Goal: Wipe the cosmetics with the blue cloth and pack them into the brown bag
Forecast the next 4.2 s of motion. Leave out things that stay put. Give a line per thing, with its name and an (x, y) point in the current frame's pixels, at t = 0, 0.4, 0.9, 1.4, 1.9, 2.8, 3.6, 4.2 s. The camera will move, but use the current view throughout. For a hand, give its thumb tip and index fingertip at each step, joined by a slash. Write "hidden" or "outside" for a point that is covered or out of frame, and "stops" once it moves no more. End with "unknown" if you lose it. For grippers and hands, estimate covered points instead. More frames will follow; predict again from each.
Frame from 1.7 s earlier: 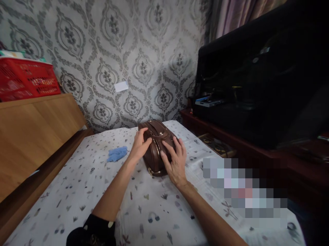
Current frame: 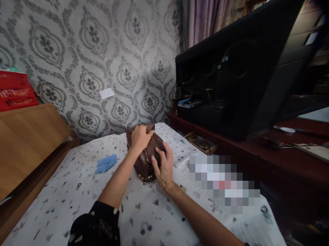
left hand: (152, 130)/(151, 132) (152, 130)/(150, 134) (142, 138)/(143, 134) (139, 140)/(139, 144) (146, 148)/(144, 142) (153, 153)/(149, 140) (153, 153)/(149, 141) (141, 143)/(144, 142)
right hand: (154, 156)/(154, 148) (152, 156)/(154, 148) (150, 155)/(165, 141) (150, 155)/(165, 141) (162, 149)/(165, 141) (166, 145)/(162, 142) (163, 145)/(162, 142) (154, 151)/(163, 139)

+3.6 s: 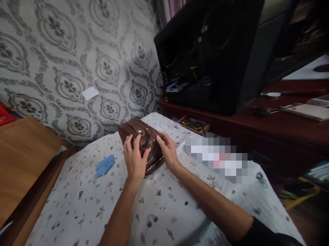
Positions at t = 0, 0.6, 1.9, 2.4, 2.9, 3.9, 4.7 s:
left hand: (146, 146)/(140, 135) (131, 139)/(135, 138) (149, 128)/(150, 127) (134, 140)/(132, 142) (137, 146)/(139, 148) (150, 133)/(151, 132) (136, 146)/(137, 149)
right hand: (155, 137)/(154, 133) (147, 144)/(155, 130) (148, 146)/(155, 133) (146, 149)/(158, 133) (145, 151)/(157, 134) (148, 149)/(155, 133) (145, 152)/(155, 133)

